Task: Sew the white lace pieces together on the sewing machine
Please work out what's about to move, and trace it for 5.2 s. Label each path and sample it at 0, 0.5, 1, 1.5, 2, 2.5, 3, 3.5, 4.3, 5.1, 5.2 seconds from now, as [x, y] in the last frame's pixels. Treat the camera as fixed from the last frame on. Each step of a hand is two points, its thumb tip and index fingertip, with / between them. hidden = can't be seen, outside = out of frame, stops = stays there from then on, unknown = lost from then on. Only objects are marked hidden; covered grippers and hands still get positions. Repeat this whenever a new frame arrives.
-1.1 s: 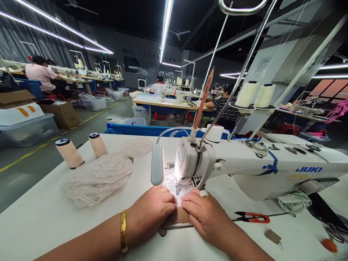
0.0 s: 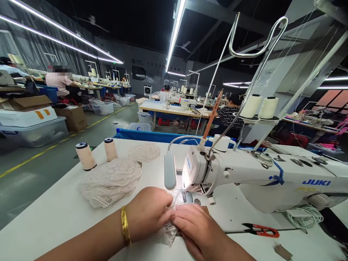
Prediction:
white lace piece: [171, 221] [170, 231] [186, 238] [188, 238] [188, 240] [192, 254] outside [200, 242] [194, 228] [192, 221] [193, 220]
left hand: [170, 210]/[163, 213] [169, 196]/[167, 202] [188, 211]/[190, 211] [185, 208]/[194, 211] [182, 208]/[189, 216] [185, 213]/[193, 223] [191, 233]/[201, 248] [181, 217]/[182, 223] [184, 214]/[185, 219] [182, 211]/[184, 214] [182, 211]/[184, 214]
right hand: [186, 230]/[171, 220] [182, 255]/[180, 256] [194, 216]/[193, 223] [195, 218]/[194, 223] [196, 217]/[189, 213] [198, 225]/[194, 225] [213, 248]/[213, 257] [193, 213]/[197, 218] [193, 211]/[187, 214] [194, 205]/[186, 203] [194, 204]/[186, 203]

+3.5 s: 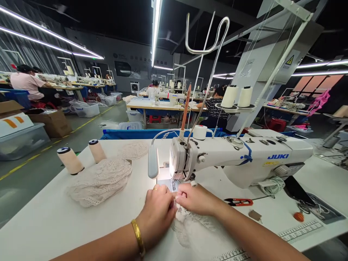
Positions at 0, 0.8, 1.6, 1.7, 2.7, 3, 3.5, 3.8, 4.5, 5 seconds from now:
white lace piece: [188, 221] [181, 211] [181, 205] [181, 205] [179, 189] [178, 191] [179, 188] [178, 187] [176, 186] [170, 192]
left hand: [170, 204]/[171, 209] [173, 201]/[174, 205] [171, 199]/[173, 201] [171, 199]/[173, 201] [173, 191]/[174, 199] [172, 203]/[175, 210] [172, 195]/[175, 201] [172, 199]/[175, 204] [166, 183]/[170, 186] [167, 201]/[161, 208]
right hand: [181, 199]/[184, 202] [181, 197]/[176, 201] [182, 192]/[175, 192] [182, 191]/[175, 192] [181, 191]/[182, 201] [178, 211]/[181, 211] [180, 203]/[179, 204] [181, 200]/[180, 205] [182, 194]/[177, 191] [183, 198]/[174, 196]

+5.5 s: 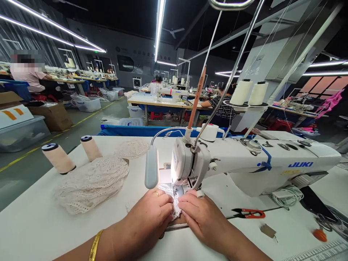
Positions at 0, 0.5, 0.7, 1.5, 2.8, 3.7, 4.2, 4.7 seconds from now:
white lace piece: [172, 202] [171, 199] [169, 198] [173, 191] hidden [137, 150] [131, 151] [131, 151]
left hand: [172, 210]/[174, 219] [169, 210]/[174, 218] [170, 218]/[175, 229] [171, 197]/[170, 205] unknown
right hand: [187, 209]/[178, 215] [188, 208]/[180, 214] [187, 211]/[179, 216] [185, 199]/[176, 190] unknown

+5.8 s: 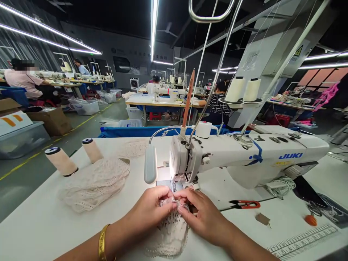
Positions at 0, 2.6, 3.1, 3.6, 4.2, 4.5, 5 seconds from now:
white lace piece: [171, 228] [173, 219] [177, 225] [179, 220] [179, 220] [179, 220] [175, 215]
left hand: [175, 204]/[171, 205] [175, 216]/[169, 216] [173, 201]/[173, 210] [172, 205]/[176, 205] [170, 205]/[175, 203] [171, 204]/[175, 202] [171, 235]/[171, 217]
right hand: [181, 207]/[174, 200] [176, 203]/[180, 211] [182, 196]/[179, 196] [185, 196]/[178, 199] [185, 193]/[176, 193] [186, 192]/[177, 193] [182, 221]/[181, 207]

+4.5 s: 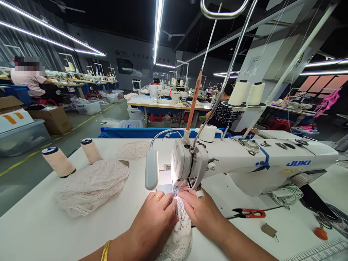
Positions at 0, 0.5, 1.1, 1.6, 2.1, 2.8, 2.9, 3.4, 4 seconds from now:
white lace piece: [180, 229] [176, 223] [175, 198] [174, 201] [173, 203] [177, 208] [177, 209] [175, 199] [176, 196]
left hand: [171, 211]/[176, 209] [171, 245]/[171, 225] [169, 206]/[169, 207] [178, 213]/[171, 212] [178, 210]/[168, 218] [173, 219]/[175, 231] [174, 222]/[178, 234] [171, 210]/[175, 222] [180, 196]/[169, 210]
right hand: [187, 198]/[178, 199] [184, 230]/[182, 215] [187, 194]/[185, 200] [186, 194]/[188, 206] [184, 196]/[185, 209] [181, 218]/[190, 227] [181, 221]/[190, 227] [183, 206]/[190, 217] [185, 198]/[179, 202]

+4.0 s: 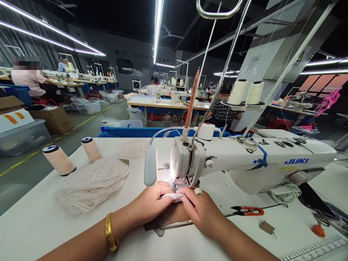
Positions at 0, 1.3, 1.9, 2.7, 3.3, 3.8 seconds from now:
white lace piece: [175, 194] [173, 189] [171, 184] [170, 220] [178, 216] [177, 213]
left hand: [179, 194]/[168, 208] [168, 210]/[176, 215] [168, 195]/[172, 201] [167, 195]/[165, 203] [173, 208]/[174, 216] [171, 200]/[174, 207]
right hand: [184, 196]/[178, 199] [187, 206]/[180, 215] [191, 201]/[180, 201] [188, 205]/[177, 209] [189, 210]/[181, 220] [192, 207]/[179, 210]

